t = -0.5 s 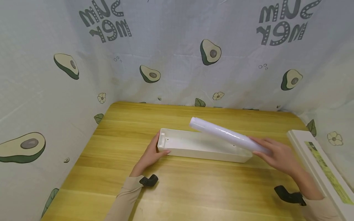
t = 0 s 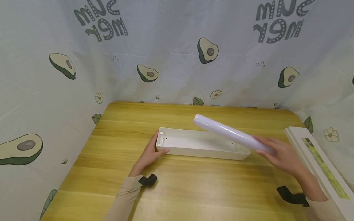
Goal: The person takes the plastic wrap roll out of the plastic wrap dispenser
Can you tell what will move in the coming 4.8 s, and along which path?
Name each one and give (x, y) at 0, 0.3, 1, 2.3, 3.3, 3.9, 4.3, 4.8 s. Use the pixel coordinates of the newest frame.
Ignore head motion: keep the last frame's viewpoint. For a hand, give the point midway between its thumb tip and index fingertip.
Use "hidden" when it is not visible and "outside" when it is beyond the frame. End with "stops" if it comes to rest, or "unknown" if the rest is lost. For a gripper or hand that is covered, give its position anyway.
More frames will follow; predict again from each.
plastic wrap roll: (234, 134) (237, 135) (243, 136) (253, 137) (265, 140) (270, 143) (275, 146) (281, 149)
right hand: (263, 146) (266, 147) (271, 149) (282, 152) (291, 156) (296, 158) (303, 161) (309, 165)

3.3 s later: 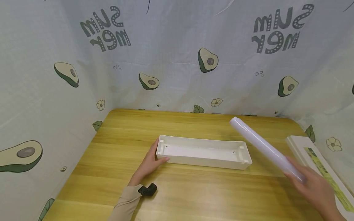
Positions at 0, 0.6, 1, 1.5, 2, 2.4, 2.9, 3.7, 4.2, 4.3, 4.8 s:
plastic wrap roll: (266, 148) (271, 151) (276, 154) (283, 158) (288, 160) (290, 159) (294, 159) (298, 159) stops
right hand: (293, 164) (298, 167) (305, 170) (312, 174) (317, 178) (318, 178) (322, 178) (326, 178) stops

